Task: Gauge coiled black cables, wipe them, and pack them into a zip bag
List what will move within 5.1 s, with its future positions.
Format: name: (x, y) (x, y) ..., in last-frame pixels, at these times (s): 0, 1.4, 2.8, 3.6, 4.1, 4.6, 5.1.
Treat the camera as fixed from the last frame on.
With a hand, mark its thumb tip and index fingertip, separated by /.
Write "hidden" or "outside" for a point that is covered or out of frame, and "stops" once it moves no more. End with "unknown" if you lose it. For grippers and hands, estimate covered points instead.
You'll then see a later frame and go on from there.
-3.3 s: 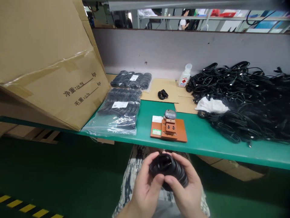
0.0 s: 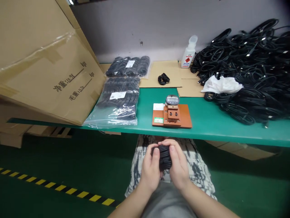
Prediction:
stack of coiled black cables: (163, 157) (167, 175) (169, 171) (157, 163) (151, 158) (160, 160) (159, 170)
white wiping cloth: (222, 85) (222, 85) (222, 85) (222, 85) (221, 82) (208, 178) (182, 173)
left hand: (157, 147)/(160, 147) (182, 191)/(178, 175) (181, 181)/(176, 164) unknown
right hand: (173, 146)/(163, 145) (175, 155)/(155, 154) (167, 189)/(161, 156) (179, 188)/(172, 137) (233, 73)/(237, 74) (216, 170)/(213, 168) (184, 185)/(172, 166)

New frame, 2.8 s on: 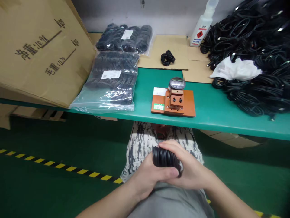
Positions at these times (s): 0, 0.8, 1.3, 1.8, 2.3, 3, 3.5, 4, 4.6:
stack of coiled black cables: (166, 161) (154, 152) (147, 147) (157, 149) (156, 160) (144, 145) (155, 150) (151, 148) (150, 149)
white wiping cloth: (236, 70) (236, 70) (236, 66) (208, 170) (181, 164) (170, 161) (173, 137) (197, 144) (158, 152)
right hand: (163, 178)/(159, 146) (176, 178)/(174, 126) (256, 52)/(260, 54) (222, 164)/(219, 162) (184, 178)/(173, 159) (179, 171)/(164, 162) (172, 145)/(166, 130) (198, 134)/(188, 126) (158, 154)/(152, 153)

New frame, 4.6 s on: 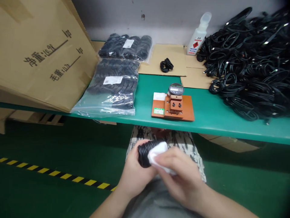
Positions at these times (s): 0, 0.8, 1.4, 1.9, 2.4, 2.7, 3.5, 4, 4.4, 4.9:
stack of coiled black cables: (150, 154) (157, 160) (158, 160) (155, 157) (155, 156) (157, 156) (156, 157) (157, 164) (156, 169) (160, 167)
white wiping cloth: (159, 156) (175, 132) (177, 146) (163, 157) (159, 166) (162, 167) (164, 172) (166, 161) (182, 144) (164, 149)
left hand: (161, 162)/(153, 145) (166, 168)/(158, 150) (169, 170)/(160, 152) (165, 167)/(159, 150) (165, 168)/(158, 148) (166, 169)/(158, 147) (165, 162)/(158, 149) (168, 169)/(163, 149) (167, 182)/(158, 159) (169, 176)/(161, 160)
right hand: (159, 158)/(153, 157) (168, 133)/(166, 134) (167, 148)/(163, 146) (165, 161)/(156, 159) (161, 168)/(154, 166) (165, 164)/(157, 163) (164, 172)/(157, 166) (155, 147)/(148, 143) (177, 133)/(170, 132) (154, 141)/(153, 153)

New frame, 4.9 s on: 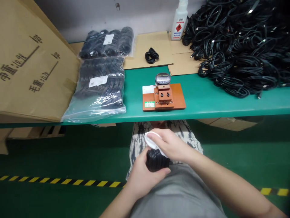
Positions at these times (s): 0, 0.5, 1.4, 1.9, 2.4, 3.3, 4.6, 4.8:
stack of coiled black cables: (158, 160) (164, 169) (157, 162) (135, 144) (118, 144) (126, 148) (85, 120) (85, 115)
white wiping cloth: (154, 142) (167, 138) (165, 155) (210, 100) (212, 67) stops
left hand: (167, 166)/(159, 152) (171, 177)/(165, 154) (165, 167)/(148, 131) (143, 142)/(131, 130) (126, 147)/(120, 134) (134, 154)/(120, 132) (90, 119)/(74, 113) (90, 112)/(73, 104)
right hand: (148, 136)/(148, 148) (162, 127)/(156, 135) (168, 163)/(156, 160) (222, 76)/(204, 80) (181, 90)/(175, 82) (116, 136)/(121, 133) (88, 113)/(94, 117) (89, 114)/(92, 119)

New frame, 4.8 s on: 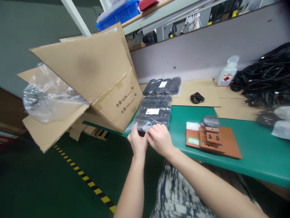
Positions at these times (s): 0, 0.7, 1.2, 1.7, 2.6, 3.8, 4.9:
left hand: (145, 130)/(138, 122) (151, 130)/(143, 120) (151, 135)/(142, 122) (138, 122)/(137, 117) (140, 128)/(136, 123) (139, 129)/(138, 121) (141, 133)/(141, 122)
right hand: (148, 132)/(148, 136) (164, 137)/(159, 129) (165, 137)/(161, 133) (165, 137)/(162, 140) stops

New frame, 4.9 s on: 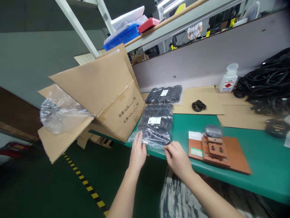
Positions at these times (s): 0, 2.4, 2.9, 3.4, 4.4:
clear zip bag of cables: (153, 126) (155, 120) stops
pair of coiled black cables: (199, 106) (200, 102) (198, 101) outside (228, 194)
left hand: (143, 142)/(143, 131) (206, 99)/(201, 96) (204, 100)/(198, 98) outside/(289, 141) (212, 191)/(228, 173)

